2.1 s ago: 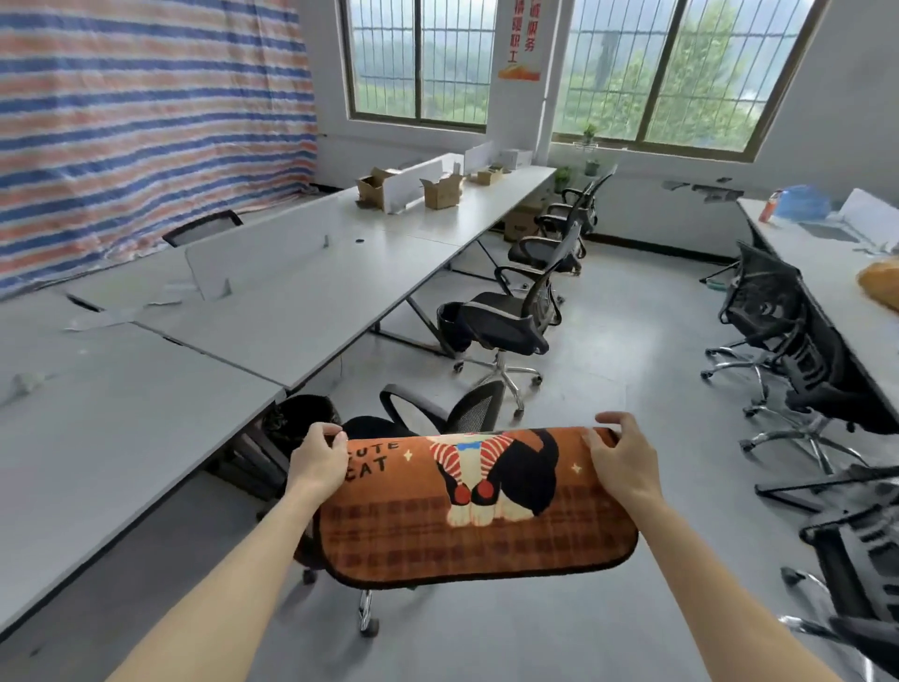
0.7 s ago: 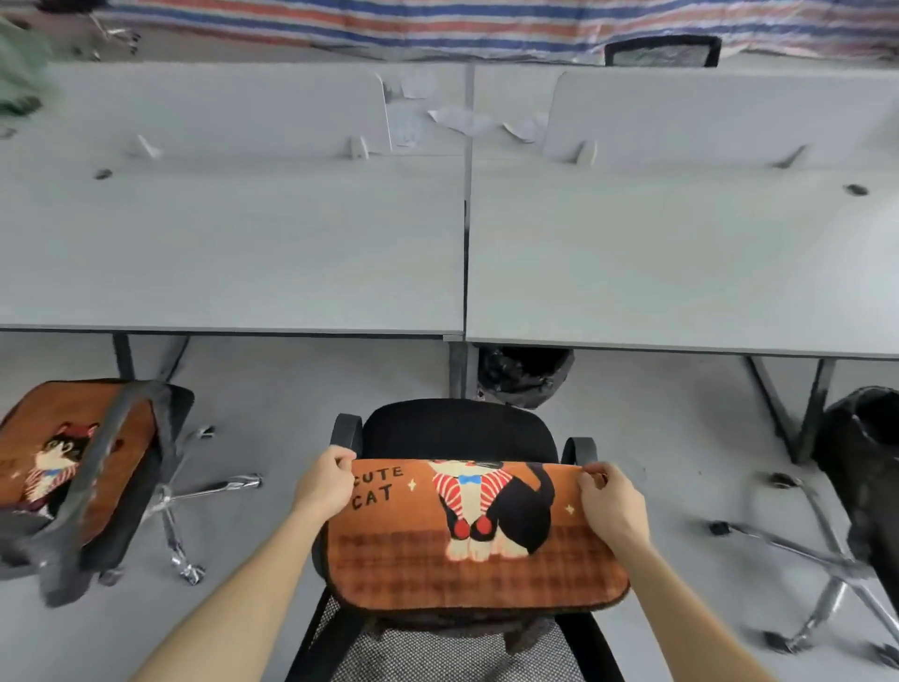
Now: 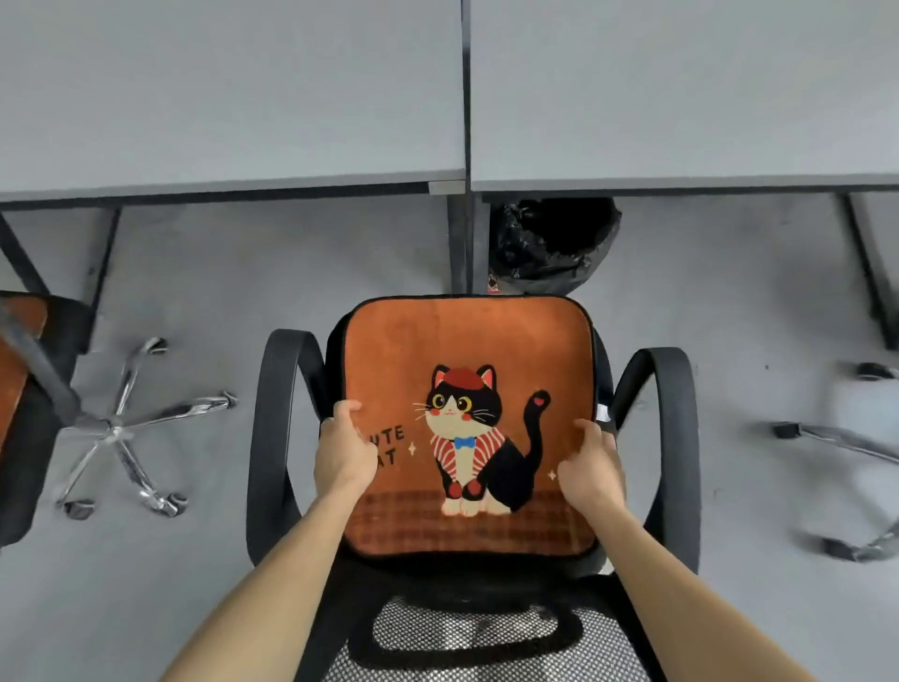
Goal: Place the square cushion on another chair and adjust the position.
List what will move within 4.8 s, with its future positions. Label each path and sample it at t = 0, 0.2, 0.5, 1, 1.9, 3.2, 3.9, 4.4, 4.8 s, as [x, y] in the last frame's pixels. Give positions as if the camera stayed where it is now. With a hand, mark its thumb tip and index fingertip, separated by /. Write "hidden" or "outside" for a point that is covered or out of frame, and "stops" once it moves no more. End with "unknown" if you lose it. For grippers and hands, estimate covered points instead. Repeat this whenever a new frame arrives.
left hand: [354, 445]/[358, 407] [348, 465]/[352, 425] [355, 460]/[355, 429] [359, 466]/[352, 432] [417, 437]/[400, 395] [425, 441]/[385, 420] [425, 470]/[374, 455] [337, 455]/[339, 457] [334, 443]/[336, 445]
right hand: [578, 463]/[579, 420] [579, 473]/[580, 430] [574, 475]/[579, 432] [572, 472]/[581, 437] [535, 440]/[558, 403] [517, 431]/[571, 421] [536, 477]/[586, 472] [598, 467]/[603, 476] [592, 469]/[596, 477]

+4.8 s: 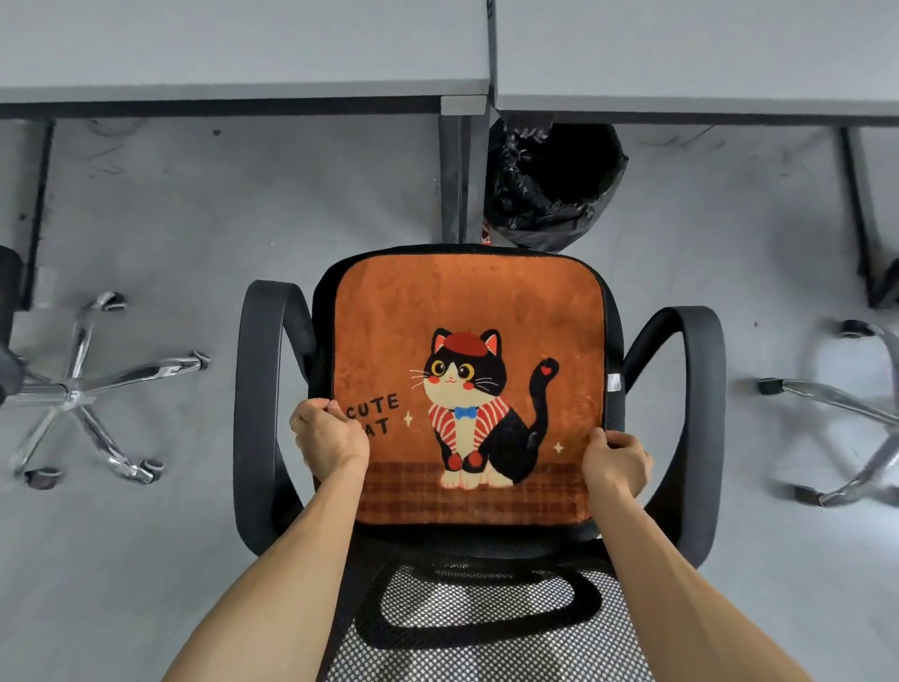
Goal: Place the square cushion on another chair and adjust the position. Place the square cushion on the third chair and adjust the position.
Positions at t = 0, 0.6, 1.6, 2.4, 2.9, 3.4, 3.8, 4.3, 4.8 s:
orange square cat cushion: [469, 388] [464, 389] [464, 386] [437, 440] [437, 440] [437, 440] [437, 440] hidden hidden
left hand: [325, 408]/[327, 409] [320, 406]/[317, 409] [429, 443]/[407, 385] [435, 657]/[420, 589] unknown
right hand: [600, 430]/[603, 438] [596, 430]/[594, 435] [531, 427]/[569, 395] [603, 640]/[581, 557] unknown

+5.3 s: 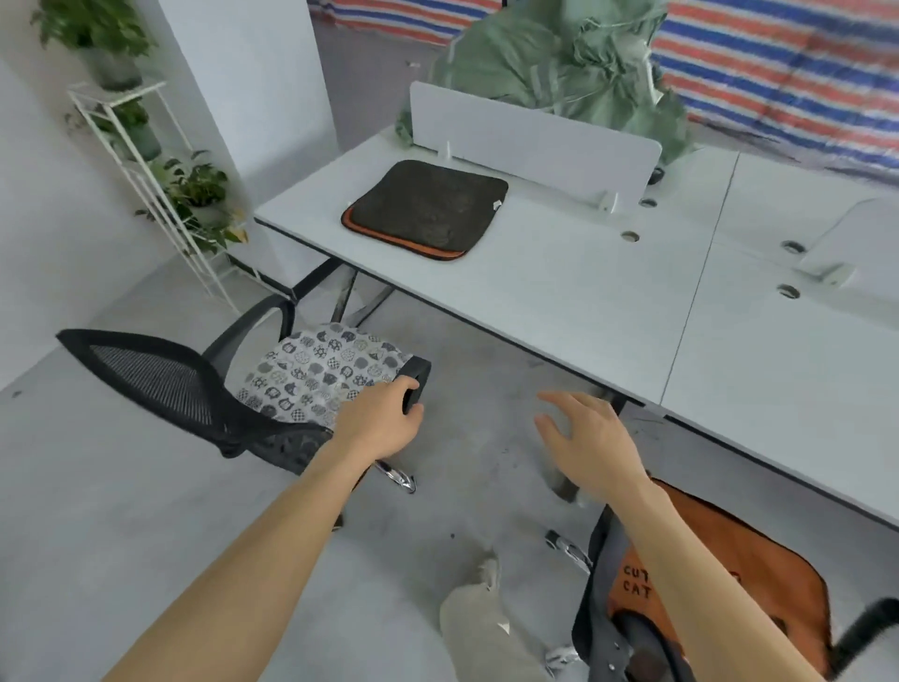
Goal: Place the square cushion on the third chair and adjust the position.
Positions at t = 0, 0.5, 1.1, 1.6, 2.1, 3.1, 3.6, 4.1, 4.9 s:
orange square cat cushion: [427, 205] [427, 205] [427, 205] [427, 204] [432, 179] [548, 291] [540, 303] [535, 312] [638, 291]
left hand: [421, 401]/[417, 381] [461, 278]/[456, 271] [465, 243]/[461, 225] [462, 241]/[455, 230] [462, 181]/[469, 172] [482, 275]/[482, 279] [503, 253]/[497, 238] [501, 262]/[485, 256] [618, 202]/[597, 225]
right hand: [543, 413]/[540, 392] [543, 281]/[544, 273] [540, 291]/[554, 279] [542, 292]/[556, 279] [541, 282]/[552, 289] [602, 313]/[610, 320] [601, 315]/[636, 321] [610, 328]/[621, 334] [773, 304]/[767, 343]

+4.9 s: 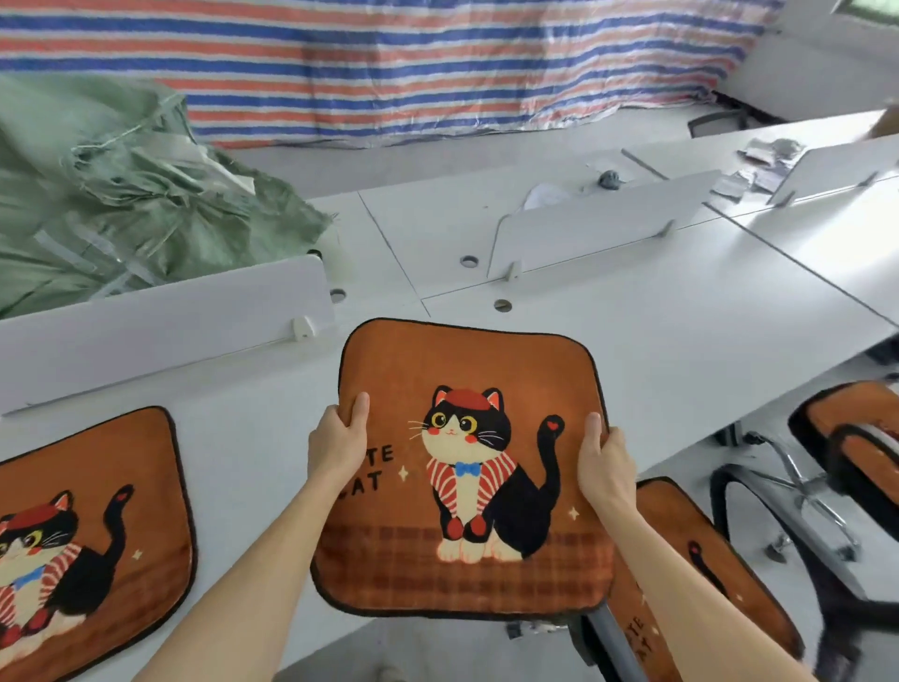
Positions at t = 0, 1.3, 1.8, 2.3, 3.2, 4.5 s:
orange square cat cushion: [468, 468] outside outside outside outside outside
left hand: [363, 393]/[350, 417] outside outside outside outside outside

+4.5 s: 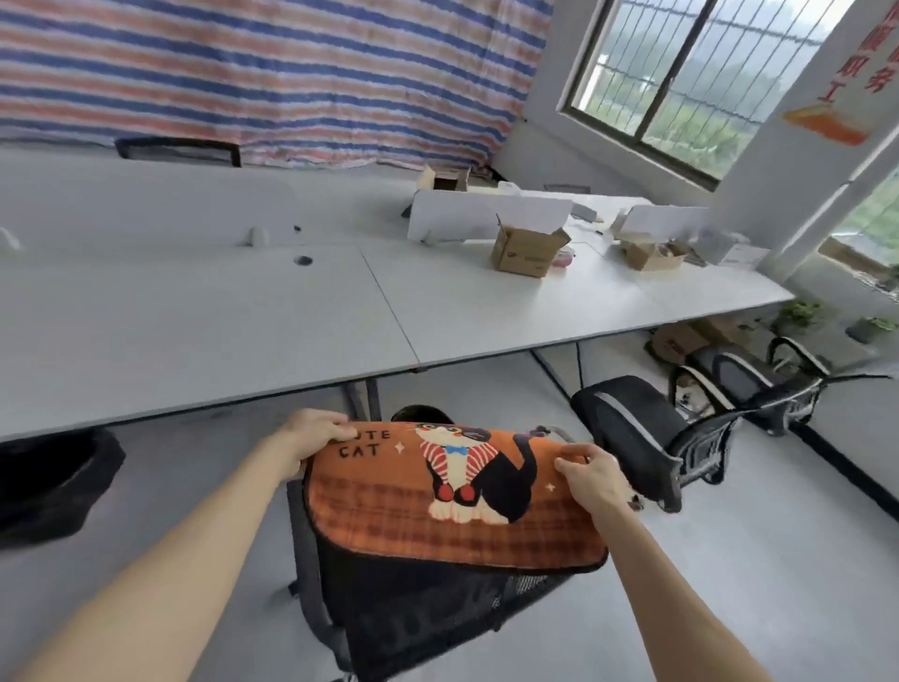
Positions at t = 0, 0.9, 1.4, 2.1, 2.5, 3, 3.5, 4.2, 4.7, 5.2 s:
orange square cat cushion: [457, 471] [426, 487] [406, 527] [406, 528] [405, 533] [407, 532] [404, 532] [407, 535] [414, 538] [416, 543]
left hand: [360, 433]/[353, 423] [344, 505]/[330, 493] [344, 580]/[333, 553] [381, 535]/[365, 512] [380, 546]/[362, 520] [393, 512]/[367, 504] [380, 507]/[351, 482] [393, 552]/[346, 574] [411, 547]/[356, 580] [351, 573]/[336, 590]
right hand: [557, 459]/[558, 449] [487, 455]/[477, 447] [470, 516]/[461, 505] [431, 511]/[435, 492] [432, 521]/[438, 496] [427, 492]/[432, 491] [401, 477]/[411, 453] [440, 533]/[470, 533] [450, 536]/[482, 530] [482, 519]/[492, 520]

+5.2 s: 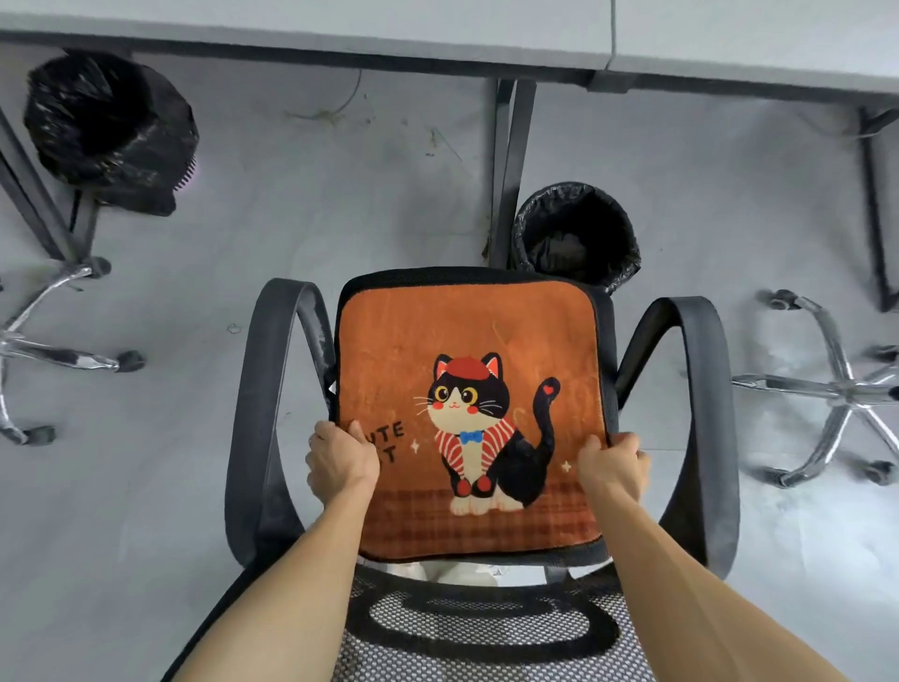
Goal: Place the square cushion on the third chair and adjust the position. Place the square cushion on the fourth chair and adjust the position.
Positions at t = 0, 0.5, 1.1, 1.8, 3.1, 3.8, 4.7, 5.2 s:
left hand: [351, 423]/[328, 431] [334, 401]/[335, 408] [336, 405]/[332, 409] [438, 441]/[381, 374] unknown
right hand: [596, 439]/[615, 444] [612, 442]/[615, 447] [603, 441]/[615, 445] [544, 415]/[585, 390] unknown

